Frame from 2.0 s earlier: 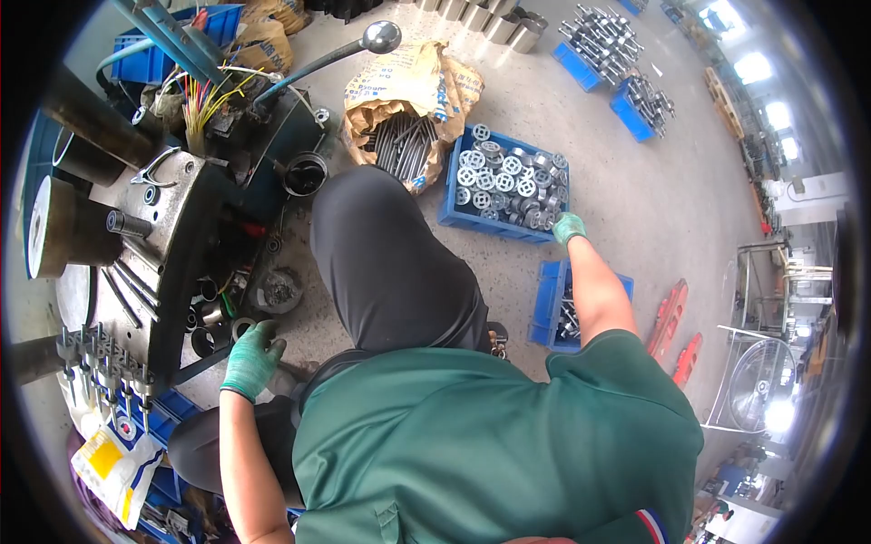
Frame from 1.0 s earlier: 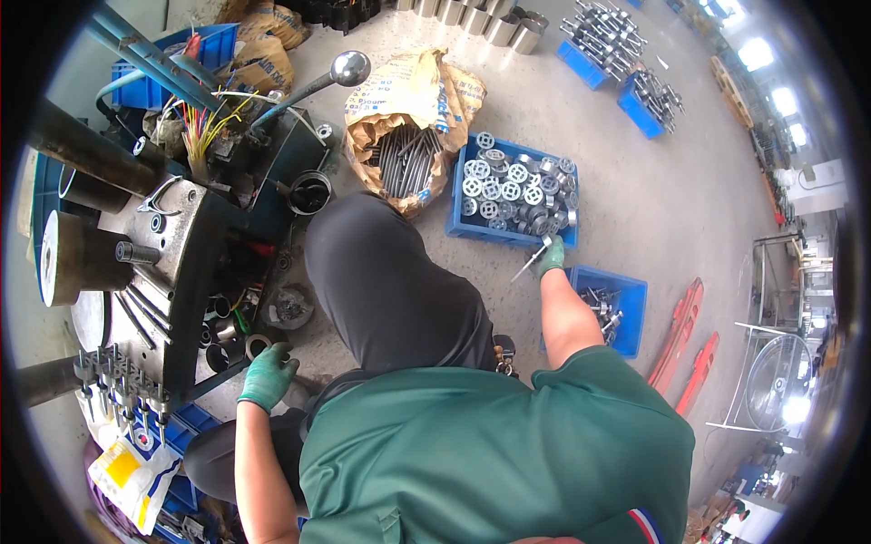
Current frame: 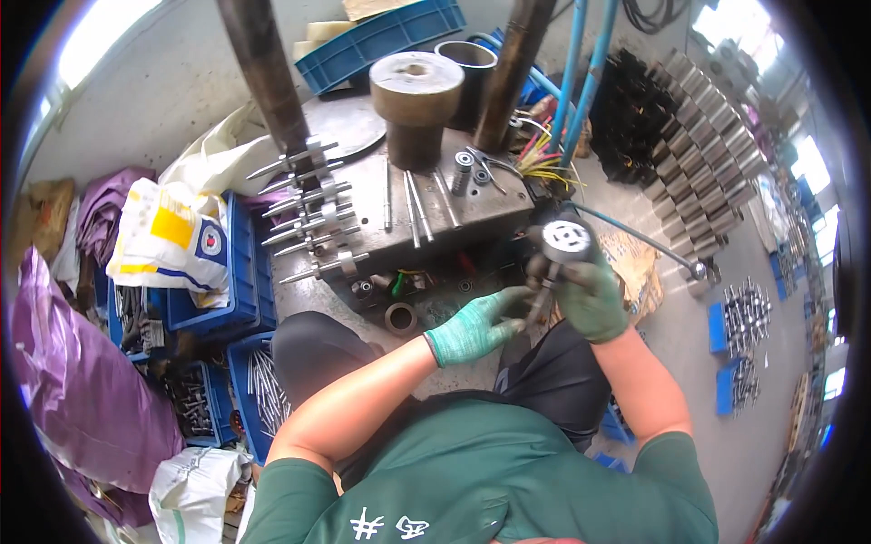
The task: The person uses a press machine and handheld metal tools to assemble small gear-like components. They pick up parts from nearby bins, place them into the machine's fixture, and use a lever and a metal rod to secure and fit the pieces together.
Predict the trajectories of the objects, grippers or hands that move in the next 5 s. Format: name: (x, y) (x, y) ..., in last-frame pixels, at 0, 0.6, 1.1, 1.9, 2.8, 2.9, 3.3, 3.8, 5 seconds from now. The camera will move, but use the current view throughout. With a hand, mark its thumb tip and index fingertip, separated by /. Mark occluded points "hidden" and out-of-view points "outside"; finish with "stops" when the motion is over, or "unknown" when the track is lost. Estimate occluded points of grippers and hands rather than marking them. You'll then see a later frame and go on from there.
blue press lever with chrome ball knob: (640, 237) (640, 237) (640, 237) (640, 237) (613, 174) (613, 177) (619, 203) (610, 230) (612, 253)
steel pressing sleeve tube: (446, 199) (446, 199) (446, 198) (458, 183) outside outside outside outside outside
round slotted metal rotor: (566, 242) (456, 87) (425, 66) stops
steel shaft fitted with a bearing: (544, 292) (480, 262) (483, 253) (469, 248) (389, 40) (396, 39) (401, 36) (404, 34) (419, 28)
left hand: (522, 323)/(530, 294) (495, 294)/(498, 288) (494, 258)/(499, 259) (473, 261)/(470, 246) (389, 31)/(379, 18) (398, 29)/(389, 17) (407, 32)/(400, 23) (418, 39)/(416, 42) (434, 34)/(429, 37)
right hand: (574, 269)/(561, 215) (464, 99)/(467, 68) (431, 72)/(437, 51) (650, 211)/(638, 193) (646, 111)/(652, 109) (656, 119)/(653, 113) (664, 175)/(665, 166) (650, 285)/(639, 268) (639, 315)/(644, 315)

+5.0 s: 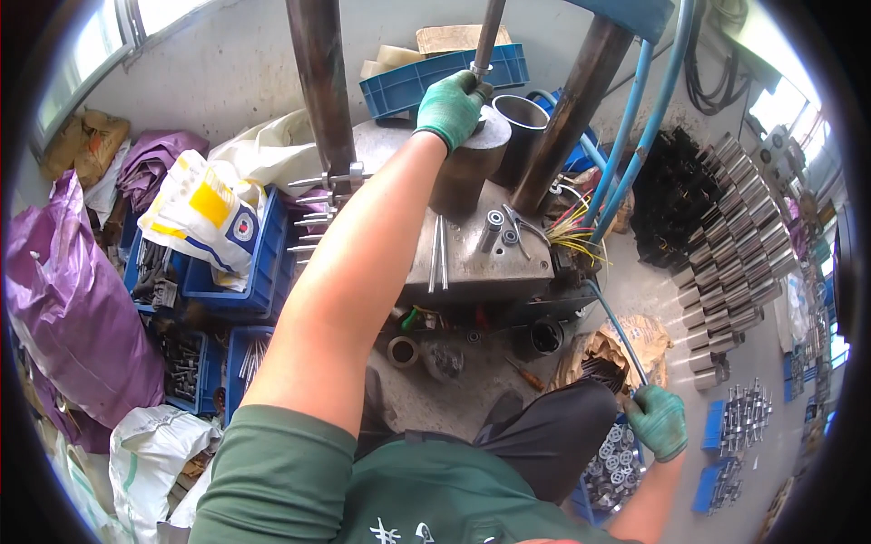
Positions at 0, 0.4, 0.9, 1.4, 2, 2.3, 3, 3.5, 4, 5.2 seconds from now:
blue press lever with chrome ball knob: (622, 336) (623, 333) (658, 276) (623, 335) (625, 331) (623, 335) (627, 332) (627, 324) (658, 259) (654, 305)
steel pressing sleeve tube: (489, 33) (486, 41) (486, 43) (483, 47) (480, 50) (481, 54) (481, 59) (480, 59) (479, 56) (473, 252)
round slotted metal rotor: (478, 124) (478, 124) (478, 124) (478, 124) (478, 124) (478, 124) (478, 124) (478, 124) (474, 122) (484, 321)
steel shaft fitted with a bearing: (479, 79) (476, 86) (475, 89) (475, 96) (472, 97) (472, 101) (474, 103) (472, 101) (473, 99) (480, 309)
left hand: (492, 89)/(487, 90) (492, 91)/(489, 90) (492, 79)/(482, 80) (477, 72)/(479, 71) (476, 76)/(479, 80) (475, 81)/(480, 84) (474, 86)/(480, 85) (474, 84)/(479, 84) (480, 86)/(481, 80) (477, 278)/(489, 294)
right hand: (630, 403)/(636, 404) (642, 400)/(637, 394) (720, 227)/(719, 214) (636, 406)/(632, 399) (644, 395)/(640, 387) (634, 405)/(632, 401) (646, 394)/(640, 385) (660, 375)/(655, 360) (710, 186)/(714, 179) (697, 290)/(702, 284)

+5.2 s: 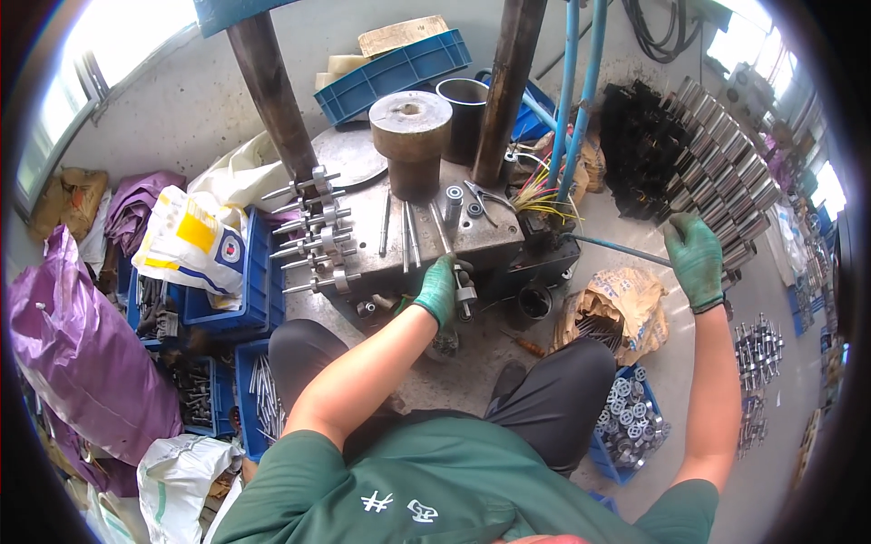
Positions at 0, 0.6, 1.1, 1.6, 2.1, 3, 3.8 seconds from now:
blue press lever with chrome ball knob: (630, 250) (630, 269) stops
round slotted metal rotor: (465, 294) (439, 291) (309, 220) (326, 199) stops
steel shaft fitted with a bearing: (460, 283) (432, 284) (296, 222) (309, 205) stops
plain steel shaft: (414, 235) (414, 235) (414, 235) (414, 235) (415, 235) (468, 261) (471, 270)
small ball bearing: (455, 193) (455, 193) (455, 193) (455, 193) (460, 198) (476, 221) (478, 237)
left hand: (452, 254)/(466, 267) (442, 285)/(439, 274) (287, 208)/(293, 205) (416, 274)/(409, 239) (412, 264)/(405, 250) (472, 308)/(470, 289) (471, 308)/(473, 288)
right hand: (668, 225)/(672, 219) (567, 272)/(569, 248) (474, 275)/(467, 263) (470, 218)/(462, 197) (463, 213)/(462, 195) (486, 227)/(479, 210) (483, 226)/(472, 234)

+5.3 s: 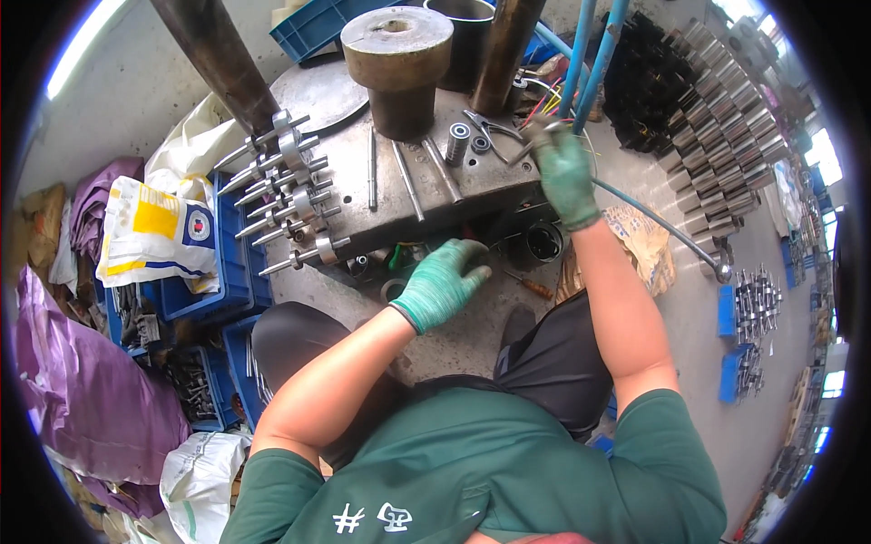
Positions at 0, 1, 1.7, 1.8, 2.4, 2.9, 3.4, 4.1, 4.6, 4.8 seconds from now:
plain steel shaft: (524, 151) hidden hidden hidden (655, 427) hidden hidden hidden hidden hidden
round slotted metal rotor: hidden hidden hidden hidden hidden hidden (630, 402) (646, 335) (492, 271) (514, 299)
round slotted metal rotor: hidden hidden hidden hidden hidden hidden (624, 399) (616, 325) (468, 284) (465, 301)
round slotted metal rotor: hidden hidden hidden hidden hidden hidden (620, 393) (590, 320) (456, 291) (451, 302)
left hand: (481, 271)/(478, 249) (440, 317)/(447, 300) (412, 316)/(416, 302) (407, 317)/(411, 303) (410, 324)/(409, 307) (429, 333)/(424, 316) (446, 334)/(444, 313) (509, 313)/(520, 262) (491, 309)/(475, 267) (486, 327)/(492, 296)
right hand: (531, 129)/(526, 122) (628, 380)/(628, 376) (646, 421)/(646, 419) (647, 417)/(646, 415) (644, 395)/(649, 403) (638, 402)/(636, 415) (634, 397)/(624, 402) (653, 330)/(622, 314) (485, 283)/(479, 277) (521, 303)/(490, 299)

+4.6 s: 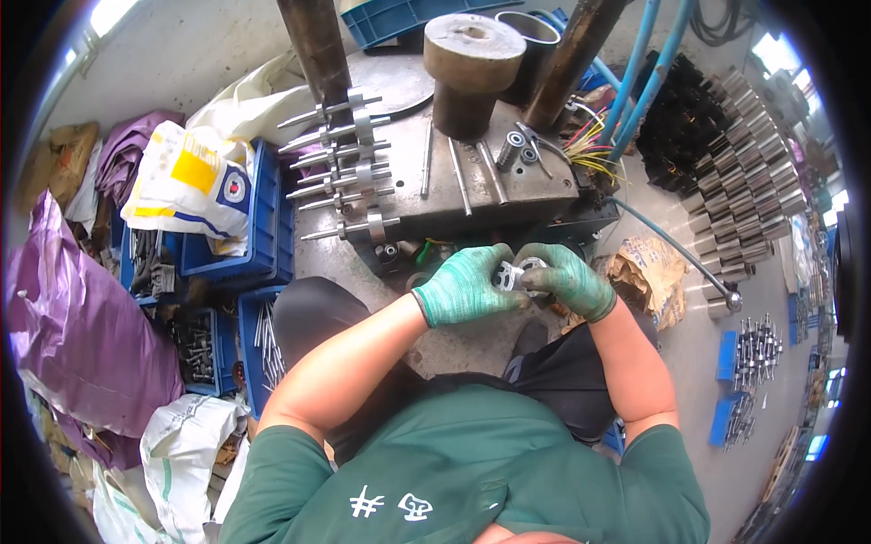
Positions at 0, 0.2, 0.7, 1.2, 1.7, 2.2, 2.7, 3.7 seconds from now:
blue press lever with chrome ball knob: (678, 246) (678, 246) (678, 246) (678, 246) (678, 246) (678, 246) (678, 246) (659, 230)
plain steel shaft: hidden hidden (571, 272) (546, 268) (533, 256) (521, 250) (520, 231) (497, 230)
small ball bearing: hidden hidden (580, 255) (553, 251) (535, 246) (520, 243) (517, 218) (494, 214)
round slotted metal rotor: (532, 269) (550, 297) (594, 221) (562, 214) (545, 214) (577, 147) (505, 28) (484, 29)
round slotted metal rotor: (510, 276) (510, 290) (473, 265) (470, 229) stops
round slotted metal rotor: (501, 280) (500, 286) (452, 246) (442, 231) stops
left hand: (523, 307)/(511, 267) (521, 318)/(525, 294) (451, 247)/(454, 240) (445, 233)/(447, 230) (524, 288)/(530, 260) (525, 271)/(533, 265) (529, 246)/(532, 237) (506, 241)/(505, 231)
right hand: (524, 280)/(516, 275) (555, 302)/(524, 296) (628, 203)/(568, 197) (584, 223)/(553, 198) (545, 222)/(546, 197) (566, 153)/(581, 128) (507, 47)/(518, 25) (678, 219)/(668, 212)

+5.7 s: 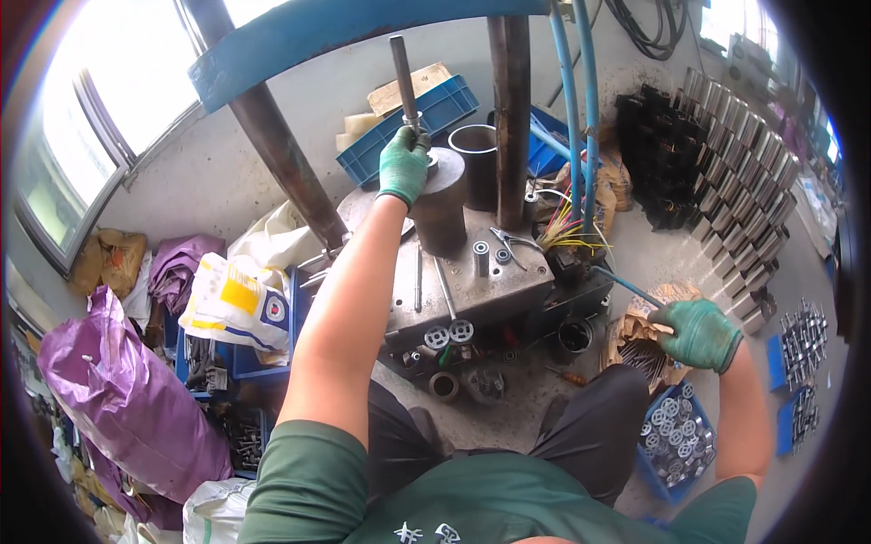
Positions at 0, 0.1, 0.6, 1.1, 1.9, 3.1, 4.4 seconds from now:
blue press lever with chrome ball knob: (633, 290) (633, 297) (623, 310) (620, 310) (620, 275) (620, 309) (617, 302)
steel pressing sleeve tube: (403, 79) (402, 78) (411, 74) (419, 86) (419, 86) (423, 106) (422, 108)
left hand: (427, 138)/(424, 138) (427, 137)/(423, 138) (431, 137)/(426, 137) (434, 137)/(430, 136) (414, 121)/(427, 128) (414, 128)/(427, 131) (411, 133)/(424, 133)
right hand: (665, 340)/(656, 324) (663, 353)/(656, 341) (653, 376)/(660, 376) (659, 368)/(667, 368) (691, 254)/(684, 229) (665, 366)/(666, 362) (672, 354)/(664, 346)

